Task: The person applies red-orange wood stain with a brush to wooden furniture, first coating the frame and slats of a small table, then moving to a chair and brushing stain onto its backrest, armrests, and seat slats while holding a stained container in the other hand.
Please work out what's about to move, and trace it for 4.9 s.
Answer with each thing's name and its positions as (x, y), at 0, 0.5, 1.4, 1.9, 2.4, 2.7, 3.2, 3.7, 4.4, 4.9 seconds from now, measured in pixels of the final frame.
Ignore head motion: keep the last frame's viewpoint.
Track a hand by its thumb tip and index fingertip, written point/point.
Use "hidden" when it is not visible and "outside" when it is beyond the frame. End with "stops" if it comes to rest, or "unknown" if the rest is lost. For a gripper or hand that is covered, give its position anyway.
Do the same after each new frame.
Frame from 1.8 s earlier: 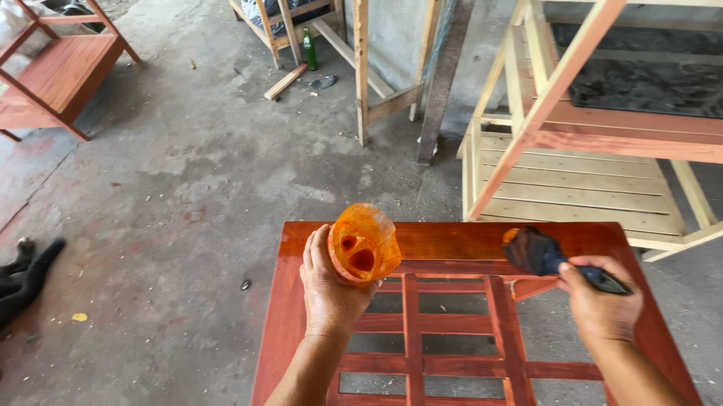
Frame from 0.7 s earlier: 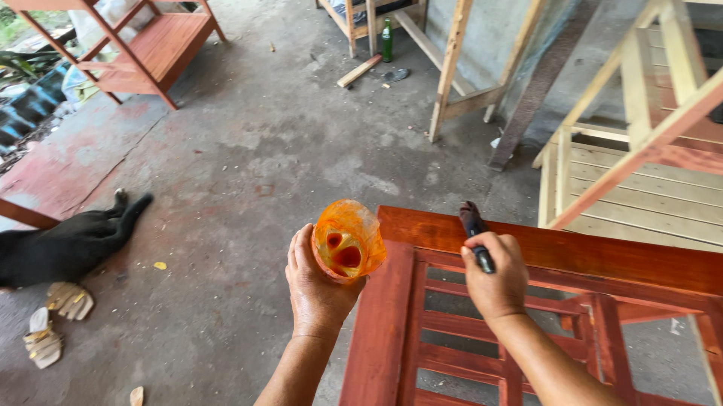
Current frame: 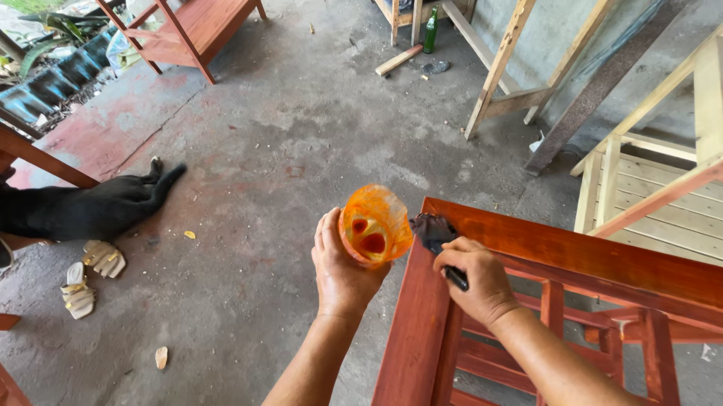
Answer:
orange-stained plastic container: (375, 227) (398, 244) (373, 274) (364, 267) (364, 261) (385, 261) (382, 266) (363, 285) (351, 273) (356, 268)
dark-handled paintbrush: (442, 248) (445, 322) outside (447, 309) (484, 232) (465, 333) outside (489, 244) (472, 226) (440, 280)
left hand: (390, 260)/(335, 208) (415, 278)/(353, 230) (396, 309)/(327, 269) (386, 299)/(318, 258) (388, 298)/(318, 255) (405, 298)/(338, 252) (403, 305)/(327, 252) (387, 315)/(313, 271) (376, 304)/(304, 262) (383, 301)/(306, 258)
right hand: (445, 268)/(439, 264) (453, 350)/(447, 353) outside (454, 314)/(456, 310) (486, 245)/(486, 242) (473, 356)/(471, 354) outside (493, 249)/(492, 244) (479, 236)/(477, 230) (444, 299)/(443, 296)

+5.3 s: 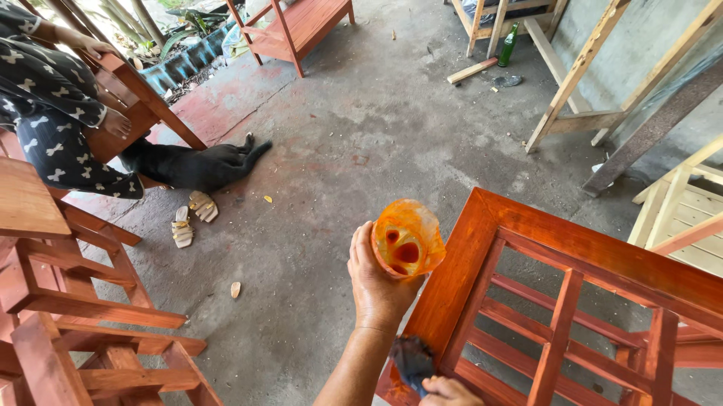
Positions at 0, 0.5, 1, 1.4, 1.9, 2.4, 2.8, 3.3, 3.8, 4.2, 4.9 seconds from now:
orange-stained plastic container: (408, 239) (415, 250) (413, 270) (387, 289) (450, 318) (577, 401) outside outside (447, 354) (401, 336) outside
dark-handled paintbrush: (417, 369) outside outside (427, 389) outside outside outside outside outside outside outside
left hand: (425, 267)/(369, 224) (432, 283)/(371, 238) (433, 301)/(370, 257) (405, 328)/(347, 274) (461, 366)/(412, 291) outside/(537, 359) outside outside/(574, 383) outside/(412, 316) (411, 381)/(364, 304) outside/(562, 398)
right hand: (422, 399)/(421, 398) outside outside (424, 396)/(431, 394) outside outside outside outside outside outside outside

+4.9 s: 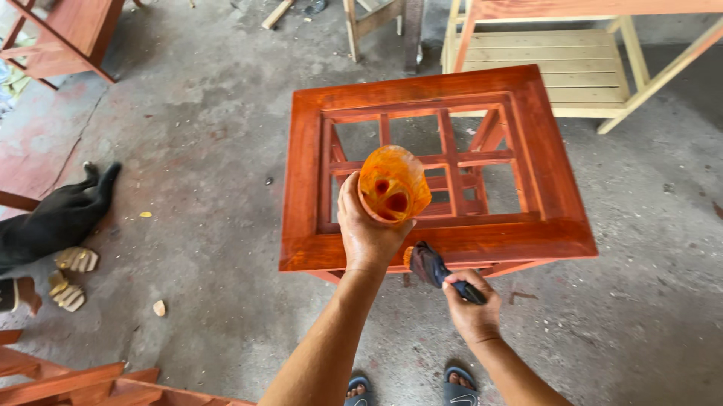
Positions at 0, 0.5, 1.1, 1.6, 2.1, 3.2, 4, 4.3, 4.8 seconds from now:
orange-stained plastic container: (393, 185) (477, 183) (389, 184) (257, 199) (223, 210) (437, 164) (460, 173) (454, 176) (439, 170)
dark-handled paintbrush: (442, 274) (588, 273) (597, 253) (362, 256) (281, 264) (537, 241) (522, 218) (515, 227) (592, 231)
left hand: (413, 218)/(359, 171) (493, 222)/(441, 168) (409, 218)/(355, 172) (282, 224)/(217, 192) (251, 233)/(181, 205) (453, 193)/(399, 146) (476, 210)/(423, 155) (469, 212)/(417, 159) (458, 206)/(403, 154)
right hand: (445, 283)/(448, 282) (591, 284)/(596, 283) (591, 259)/(596, 258) (356, 270)/(356, 269) (278, 277)/(279, 276) (538, 243)/(541, 240) (532, 219)/(525, 225) (526, 226)/(518, 229) (578, 240)/(579, 233)

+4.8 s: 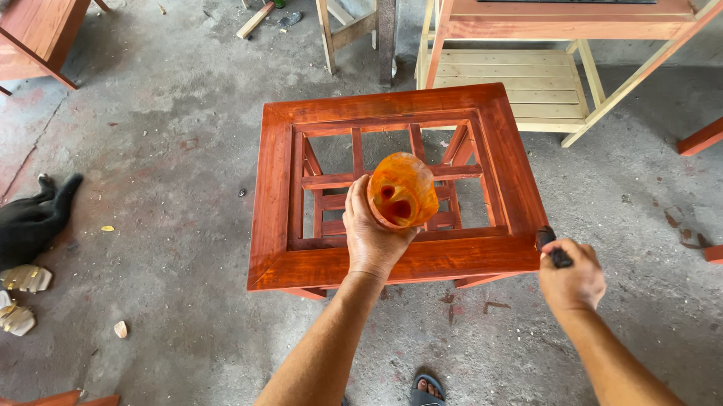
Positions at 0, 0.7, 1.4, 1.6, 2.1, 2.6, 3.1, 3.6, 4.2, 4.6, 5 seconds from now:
orange-stained plastic container: (402, 192) (262, 214) (371, 197) (429, 197) (484, 195) (471, 177) (452, 157) (465, 145) (454, 130) (442, 132) (455, 122)
dark-handled paintbrush: (552, 248) (298, 285) (426, 276) (493, 278) (583, 248) (522, 172) (470, 158) (550, 126) (513, 164) (500, 112) (507, 120)
left hand: (422, 227)/(366, 175) (285, 245)/(222, 204) (387, 230)/(333, 178) (440, 233)/(394, 176) (493, 230)/(457, 172) (472, 210)/(444, 152) (451, 191)/(434, 134) (462, 178)/(443, 128) (463, 159)/(431, 114) (453, 159)/(417, 117) (465, 151)/(429, 109)
right hand: (540, 257)/(541, 250) (286, 302)/(289, 299) (427, 285)/(431, 285) (495, 286)/(501, 284) (579, 251)/(585, 245) (528, 189)/(530, 179) (477, 166)/(468, 162) (556, 142)/(563, 130) (518, 181)/(510, 177) (503, 125)/(500, 124) (510, 135)/(507, 131)

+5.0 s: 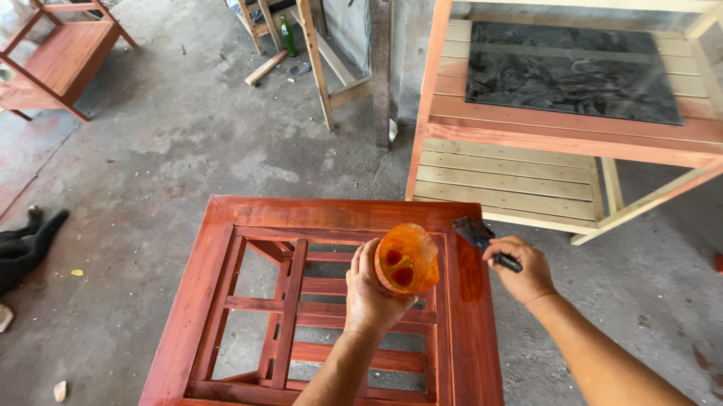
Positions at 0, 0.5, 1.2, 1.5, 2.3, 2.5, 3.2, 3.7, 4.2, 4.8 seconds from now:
orange-stained plastic container: (407, 259) (433, 288) (452, 317) (460, 323) (448, 311) (436, 293) (379, 263) (412, 268) (457, 312) (473, 326)
dark-handled paintbrush: (486, 244) (497, 336) outside outside outside (495, 403) (477, 221) (478, 280) (488, 398) outside
left hand: (415, 297)/(377, 239) (439, 329)/(407, 263) (455, 361)/(425, 288) (459, 366)/(433, 293) (451, 354)/(422, 283) (441, 335)/(408, 270) (390, 298)/(351, 243) (421, 306)/(386, 245) (456, 359)/(430, 282) (469, 372)/(446, 293)
right hand: (488, 262)/(484, 258) (502, 364)/(494, 359) outside outside outside outside/(503, 401) (482, 229)/(478, 223) (488, 293)/(482, 289) outside outside

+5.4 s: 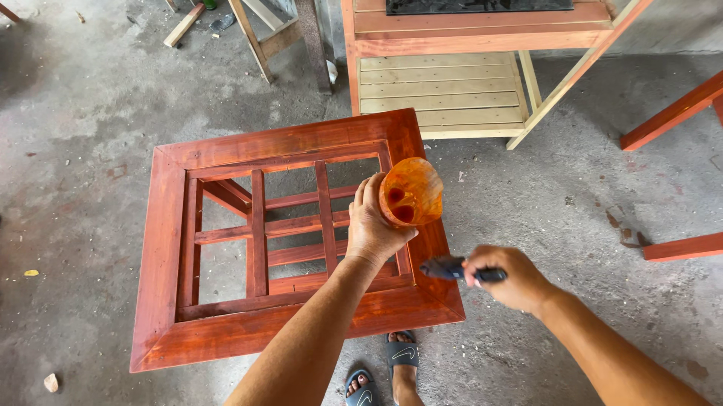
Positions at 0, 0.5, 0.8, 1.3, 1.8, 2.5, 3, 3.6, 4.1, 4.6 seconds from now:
orange-stained plastic container: (410, 193) (423, 181) (405, 173) (360, 163) (342, 163) (336, 166) (354, 161) (388, 189) (414, 202) (427, 221)
dark-handled paintbrush: (460, 270) (483, 311) (464, 265) (438, 137) (426, 120) (417, 116) (433, 136) (454, 228) (471, 305) (470, 322)
left hand: (416, 234)/(385, 173) (427, 221)/(396, 161) (411, 209)/(378, 155) (374, 196)/(333, 150) (356, 191)/(314, 147) (351, 193)/(306, 152) (370, 188)/(327, 147) (399, 225)/(361, 171) (421, 242)/(383, 184) (436, 262)/(395, 202)
right hand: (473, 282)/(466, 284) (495, 317)/(490, 317) (479, 267)/(467, 262) (450, 145)/(444, 138) (435, 129)/(431, 122) (426, 123)/(420, 114) (442, 148)/(437, 143) (463, 246)/(457, 242) (482, 325)/(477, 323) (483, 339)/(477, 342)

